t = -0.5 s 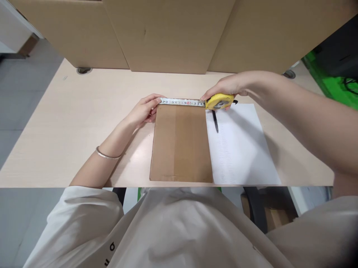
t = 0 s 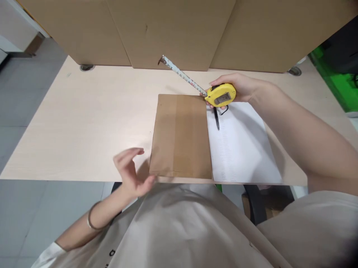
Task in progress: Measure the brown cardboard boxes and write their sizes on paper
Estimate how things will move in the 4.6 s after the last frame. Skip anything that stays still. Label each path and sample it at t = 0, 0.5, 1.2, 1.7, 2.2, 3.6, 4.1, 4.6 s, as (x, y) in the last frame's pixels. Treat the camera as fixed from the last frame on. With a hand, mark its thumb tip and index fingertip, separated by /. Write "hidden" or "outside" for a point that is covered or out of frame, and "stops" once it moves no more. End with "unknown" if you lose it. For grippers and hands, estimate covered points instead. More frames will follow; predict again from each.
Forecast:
brown cardboard box: (181, 135) (174, 132) (180, 128) stops
yellow tape measure: (222, 95) (244, 110) (266, 138) (203, 101) (209, 101) (224, 78) (201, 93) (204, 94)
left hand: (150, 175)/(134, 148) (117, 125)/(128, 123) (136, 86)/(148, 99) (140, 99)/(145, 102) (145, 106)/(147, 104) (114, 93)/(113, 87) (131, 102)/(133, 98) (172, 161)/(171, 157)
right hand: (209, 86)/(208, 97) (229, 97)/(222, 113) (238, 127)/(239, 137) (182, 101)/(190, 106) (189, 97)/(199, 105) (209, 79)/(208, 79) (194, 98)/(195, 89) (218, 98)/(226, 103)

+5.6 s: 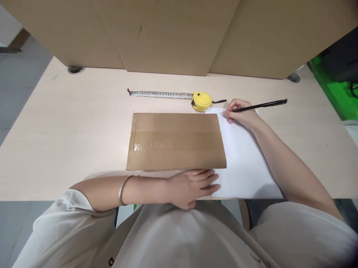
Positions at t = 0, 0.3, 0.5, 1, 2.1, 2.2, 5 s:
brown cardboard box: (176, 141) (176, 141) (176, 141) (176, 141) (176, 141) (176, 141) (182, 135)
yellow tape measure: (202, 101) (202, 101) (202, 101) (202, 101) (202, 101) (202, 101) (233, 92)
black pen: (257, 106) (258, 106) (257, 106) (260, 105) (258, 103) (260, 98) (251, 110)
left hand: (196, 200)/(217, 186) (196, 202)/(216, 187) (196, 202)/(216, 187) (196, 202)/(216, 187) (196, 203)/(216, 187) (197, 202)/(216, 187) (188, 196)/(182, 182)
right hand: (217, 115)/(231, 112) (215, 116)/(231, 115) (215, 116)/(231, 115) (216, 116)/(232, 115) (218, 117)/(232, 116) (220, 111)/(236, 114) (229, 84)/(218, 83)

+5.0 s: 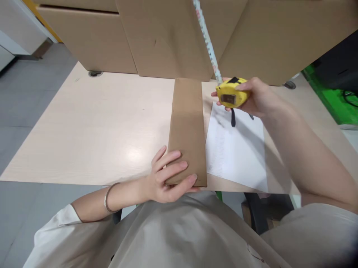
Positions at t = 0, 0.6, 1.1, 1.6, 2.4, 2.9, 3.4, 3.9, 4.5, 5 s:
brown cardboard box: (187, 130) (185, 135) (185, 136) (186, 136) (162, 131) (182, 136) (186, 141) stops
yellow tape measure: (233, 92) (293, 95) (264, 85) (222, 81) (230, 86) (224, 91) (193, 99) (192, 98) (222, 101) (220, 103)
left hand: (192, 183)/(187, 168) (167, 70)/(180, 71) (175, 81)/(185, 76) (180, 78)/(186, 80) (166, 93)/(163, 76) (162, 110)/(163, 105) unknown

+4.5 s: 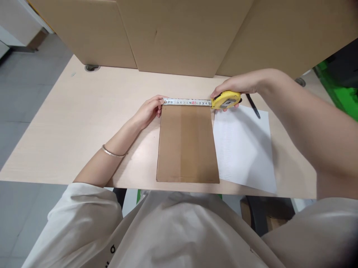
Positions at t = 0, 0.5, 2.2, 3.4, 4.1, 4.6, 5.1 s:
yellow tape measure: (227, 100) (225, 101) hidden (247, 118) (247, 123) (246, 124) (232, 119)
left hand: (164, 103)/(168, 102) (165, 102)/(168, 101) (157, 122)/(159, 108) (146, 112)/(137, 118) (154, 113)/(157, 114) (153, 112)/(156, 113) (141, 104)/(140, 96)
right hand: (209, 97)/(213, 110) (199, 102)/(210, 109) unknown

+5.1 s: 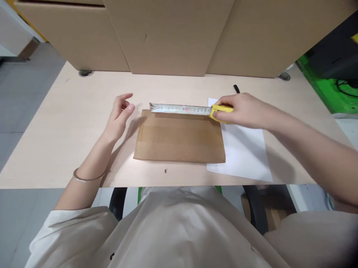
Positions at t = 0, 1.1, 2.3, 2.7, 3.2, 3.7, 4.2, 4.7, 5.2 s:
yellow tape measure: (223, 113) (199, 118) stops
black pen: (237, 90) (243, 96) (251, 90) (251, 89) (251, 90) (250, 91) (253, 90) (254, 86) (249, 94)
left hand: (136, 104)/(134, 97) (201, 173)/(211, 165) (215, 193)/(221, 168) (214, 191)/(220, 169) stops
right hand: (210, 116)/(219, 116) (243, 109)/(245, 107) (216, 102)/(228, 98) (215, 102)/(229, 102) (219, 104)/(228, 102) (217, 104)/(228, 104) (219, 104)/(229, 102) (217, 94)/(231, 98) (215, 105)/(228, 104)

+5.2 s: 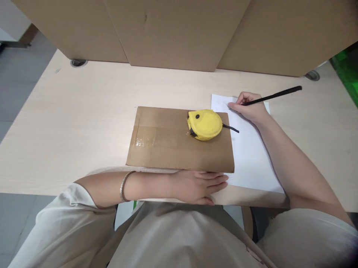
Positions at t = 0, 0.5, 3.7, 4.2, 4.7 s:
brown cardboard box: (181, 139) (181, 139) (174, 137) (185, 146) (190, 169)
yellow tape measure: (205, 125) (205, 125) (266, 117) (223, 89) (238, 82)
black pen: (268, 97) (272, 93) (244, 97) stops
left hand: (216, 206)/(225, 184) (215, 206)/(225, 183) (105, 110)/(125, 101) unknown
right hand: (224, 107)/(239, 107) (231, 108)/(240, 105) (269, 98)/(253, 113) (241, 63)/(210, 85) (241, 82)/(222, 83)

